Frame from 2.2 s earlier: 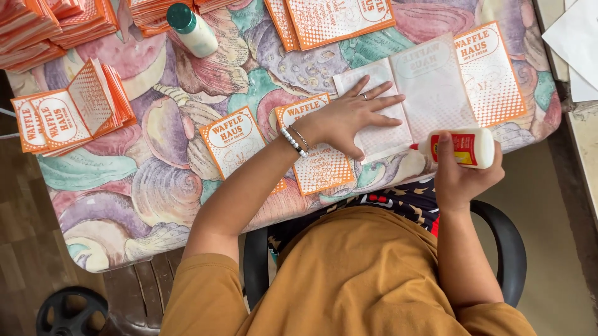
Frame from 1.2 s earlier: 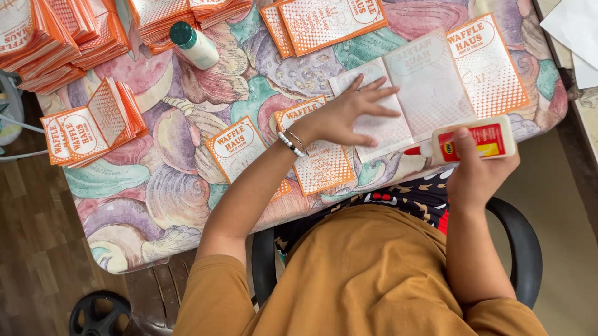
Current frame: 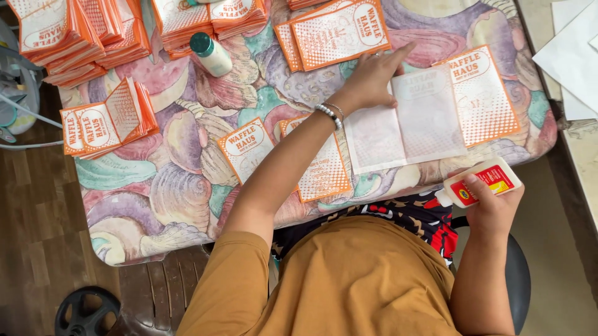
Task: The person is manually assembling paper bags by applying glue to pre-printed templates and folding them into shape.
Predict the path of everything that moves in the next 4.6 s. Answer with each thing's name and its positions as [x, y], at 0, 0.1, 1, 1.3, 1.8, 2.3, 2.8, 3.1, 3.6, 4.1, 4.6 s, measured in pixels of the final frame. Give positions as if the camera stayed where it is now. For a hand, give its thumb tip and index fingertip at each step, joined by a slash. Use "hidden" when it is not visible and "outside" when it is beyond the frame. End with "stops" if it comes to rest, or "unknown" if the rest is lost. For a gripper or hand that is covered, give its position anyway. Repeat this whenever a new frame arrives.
white glue bottle with red label and tip: [479, 184] [486, 185] [430, 153] [417, 155] [411, 161] [397, 161] stops
left hand: [395, 106]/[416, 43] [393, 105]/[415, 64] [375, 128]/[370, 92] [373, 140]/[373, 94] [362, 145]/[365, 97] [373, 128]/[378, 106] [366, 150]/[376, 122] [377, 128]/[366, 129] [374, 151]/[370, 139] [368, 143]/[393, 133] [367, 152]/[359, 155]
right hand: [466, 176]/[467, 175] [474, 177]/[478, 173] [402, 153]/[431, 143] [394, 155]/[420, 144] [388, 157]/[412, 147] [376, 155]/[398, 152] [373, 155]/[398, 153] [373, 154]/[398, 150] [373, 152]/[398, 151] [374, 152]/[400, 155] [374, 151]/[402, 156]

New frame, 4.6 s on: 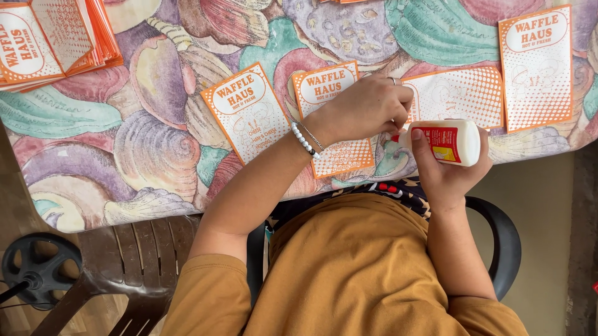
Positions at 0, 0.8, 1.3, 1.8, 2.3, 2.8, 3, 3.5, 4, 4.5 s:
white glue bottle with red label and tip: [441, 142] [464, 144] [466, 152] [472, 145] [490, 144] [499, 144] [483, 145] [492, 147] [512, 146] [540, 141]
left hand: [400, 127]/[391, 131] [393, 124]/[389, 129] [397, 116]/[393, 123] [400, 90]/[407, 87] [395, 103]/[392, 112] [404, 130]/[406, 107] [404, 134]/[410, 103] stops
right hand: [416, 129]/[449, 140] [443, 131]/[489, 136] [445, 142]/[510, 153] [452, 138]/[517, 146] [470, 136]/[533, 146] [480, 134]/[543, 141] [461, 138]/[526, 148] [472, 138]/[537, 147] [493, 136]/[558, 152] [526, 124]/[588, 132]

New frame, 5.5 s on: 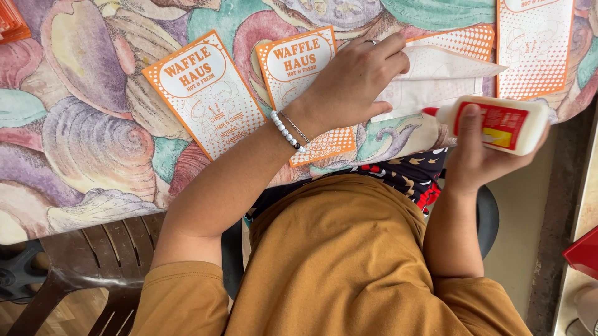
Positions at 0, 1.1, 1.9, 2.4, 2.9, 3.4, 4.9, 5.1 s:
white glue bottle with red label and tip: [495, 124] [437, 130] outside outside stops
orange and white Waffle Haus paper bag template: [437, 72] [438, 70] [459, 84] [459, 84] [439, 80] [492, 138] [550, 185] [523, 177]
left hand: [385, 110]/[394, 78] [389, 113]/[398, 75] [436, 64]/[441, 51] outside/[470, 29] [406, 84]/[417, 41] [456, 156]/[441, 123] [507, 154]/[515, 148] [505, 147]/[511, 151]
right hand: [474, 111]/[543, 124] [413, 116]/[460, 110] outside [472, 134]/[484, 127] [430, 135]/[430, 146] [521, 121]/outside [538, 169]/[588, 131] [529, 136]/[523, 140]

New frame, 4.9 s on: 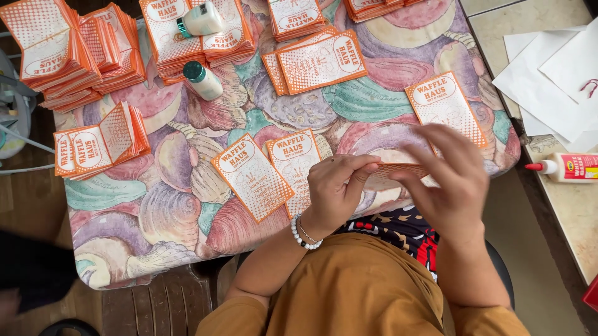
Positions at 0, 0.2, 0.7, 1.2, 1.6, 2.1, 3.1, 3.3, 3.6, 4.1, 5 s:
orange and white Waffle Haus paper bag template: [392, 175] [379, 173] [378, 167] [395, 174] [398, 173] [400, 174] [384, 172] [370, 178] [371, 170] [350, 165] [359, 171]
left hand: [372, 165]/[375, 161] [364, 159]/[368, 161] [326, 161]/[340, 158] [360, 159]/[361, 159] [342, 158]/[340, 153] [342, 161]/[338, 157] [340, 159]/[339, 160] [347, 158]/[349, 160] [326, 152]/[325, 153] [305, 145]/[304, 151] [306, 149]/[306, 150]
right hand: [390, 170]/[403, 146] [385, 155]/[386, 159] [407, 173]/[433, 125] [446, 192]/[490, 118] [440, 162]/[490, 128] [457, 161]/[509, 129] [429, 161]/[463, 137] [371, 162]/[374, 158] [416, 153]/[423, 156] [474, 144]/[457, 151] [405, 142]/[417, 125]

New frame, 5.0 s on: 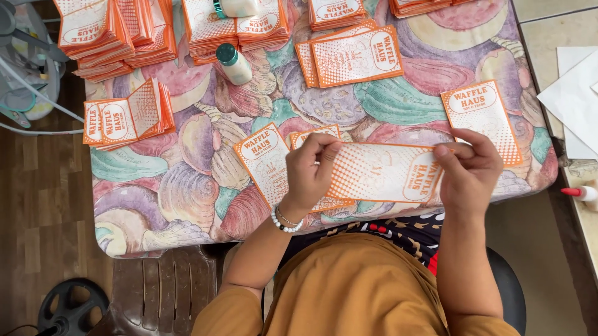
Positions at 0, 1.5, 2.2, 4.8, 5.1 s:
white glue bottle with red label and tip: [589, 195] [589, 195] hidden [481, 187] [390, 184]
orange and white Waffle Haus paper bag template: [385, 173] [395, 146] [485, 117] stops
orange and white Waffle Haus paper bag template: [318, 163] [318, 163] [318, 163] [386, 136] [382, 128]
left hand: [336, 145]/[336, 146] [339, 149]/[345, 155] [331, 201]/[338, 192] [382, 176]/[400, 150] [383, 171]/[401, 145]
right hand: [438, 148]/[454, 132] [379, 163]/[380, 164] [524, 118]/[551, 79] [479, 189]/[522, 189] [385, 189]/[396, 182]

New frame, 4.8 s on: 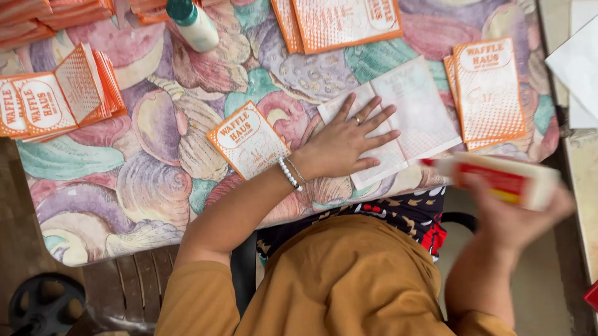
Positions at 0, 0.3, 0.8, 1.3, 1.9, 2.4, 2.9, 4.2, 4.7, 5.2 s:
white glue bottle with red label and tip: [495, 177] [403, 186] [509, 215] [397, 179] [401, 177] [422, 171] [437, 168] [451, 164] [468, 168] [482, 169]
orange and white Waffle Haus paper bag template: [392, 123] [390, 113] stops
left hand: [380, 162]/[400, 132] [381, 156]/[402, 126] [358, 175]/[393, 139] [359, 173]/[395, 141] [361, 173]/[395, 140] [360, 174]/[395, 140] [358, 174]/[396, 140] [357, 176]/[394, 140] [356, 174]/[393, 141] [357, 169]/[393, 140]
right hand: [484, 173]/[530, 172] [388, 182]/[401, 172] [513, 202]/[523, 212] [387, 175]/[409, 190] [392, 170]/[409, 181] [412, 162]/[435, 177] [430, 159]/[455, 169] [447, 156]/[478, 174] [456, 156]/[485, 161] [461, 153]/[483, 163]

